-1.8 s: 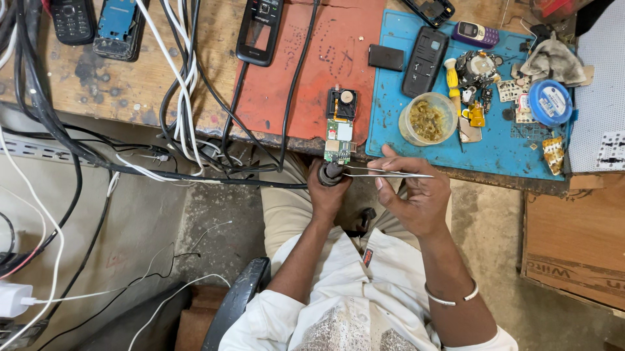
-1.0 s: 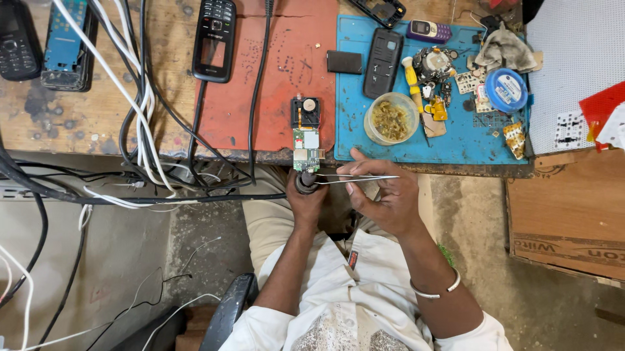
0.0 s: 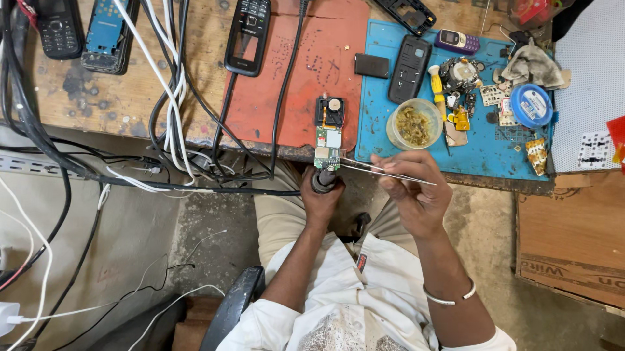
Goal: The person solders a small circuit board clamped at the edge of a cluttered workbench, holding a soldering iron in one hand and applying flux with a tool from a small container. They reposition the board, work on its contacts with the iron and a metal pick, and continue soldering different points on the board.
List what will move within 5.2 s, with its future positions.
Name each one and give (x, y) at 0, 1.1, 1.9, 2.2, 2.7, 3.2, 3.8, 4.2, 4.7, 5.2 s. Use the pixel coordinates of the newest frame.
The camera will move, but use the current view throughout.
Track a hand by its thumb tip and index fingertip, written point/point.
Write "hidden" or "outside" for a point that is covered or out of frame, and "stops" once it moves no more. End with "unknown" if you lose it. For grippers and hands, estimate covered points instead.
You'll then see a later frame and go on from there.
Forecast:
metal tweezers: (389, 173) (380, 171) stops
right hand: (384, 179)/(390, 169) (366, 176)/(369, 166) stops

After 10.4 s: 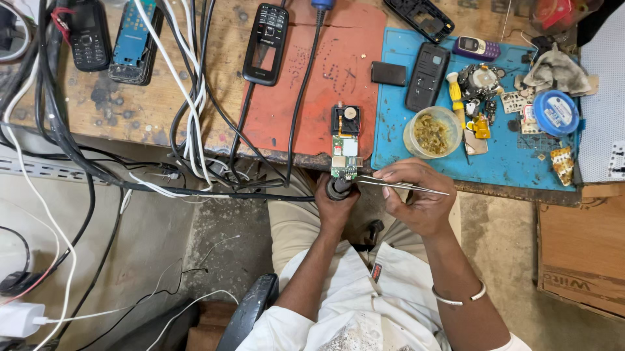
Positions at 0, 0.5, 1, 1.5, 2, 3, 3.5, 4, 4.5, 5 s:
metal tweezers: (403, 186) (400, 186) (399, 187) (405, 184) (396, 185) (424, 184) (440, 183) (398, 188) (420, 188) (420, 194)
right hand: (387, 186)/(389, 178) (384, 188)/(387, 179) (384, 190)/(387, 181) (387, 184)/(391, 176) (380, 185)/(383, 178) outside/(610, 77) (477, 174)/(433, 166) (394, 196)/(401, 184) (414, 192)/(419, 182) (415, 198)/(408, 187)

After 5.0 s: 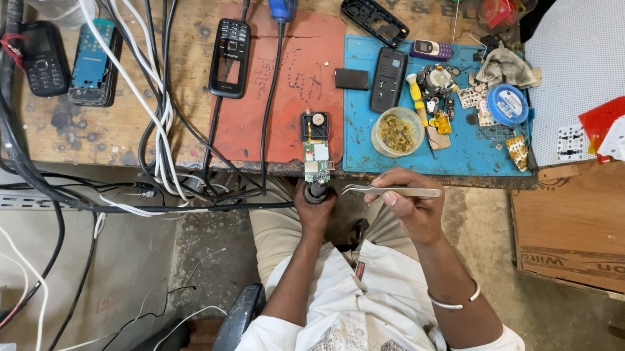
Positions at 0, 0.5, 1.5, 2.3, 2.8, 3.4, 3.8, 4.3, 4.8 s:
metal tweezers: (392, 191) (389, 193) (390, 195) (387, 195) (386, 195) (538, 210) (549, 165) (560, 119) (399, 199)
right hand: (387, 195)/(380, 185) (381, 197)/(377, 188) (382, 199)/(378, 190) (379, 199)/(376, 190) (376, 199)/(372, 189) (452, 172)/(465, 145) (513, 122)/(528, 99) (509, 131)/(522, 109) (386, 206)/(387, 189)

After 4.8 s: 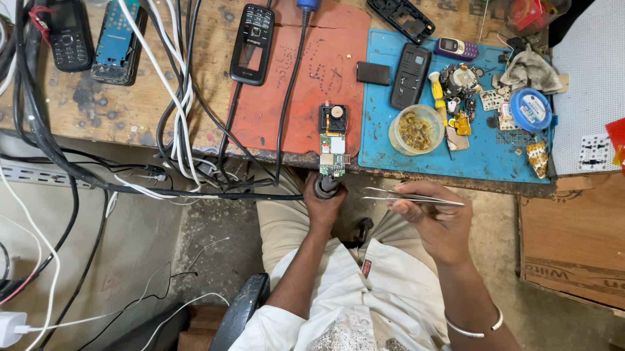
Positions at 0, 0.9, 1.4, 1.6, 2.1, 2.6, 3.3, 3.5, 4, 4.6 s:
metal tweezers: (413, 198) (392, 176) (384, 178) stops
right hand: (399, 203)/(402, 187) (376, 179)/(379, 169) (367, 181)/(369, 171) stops

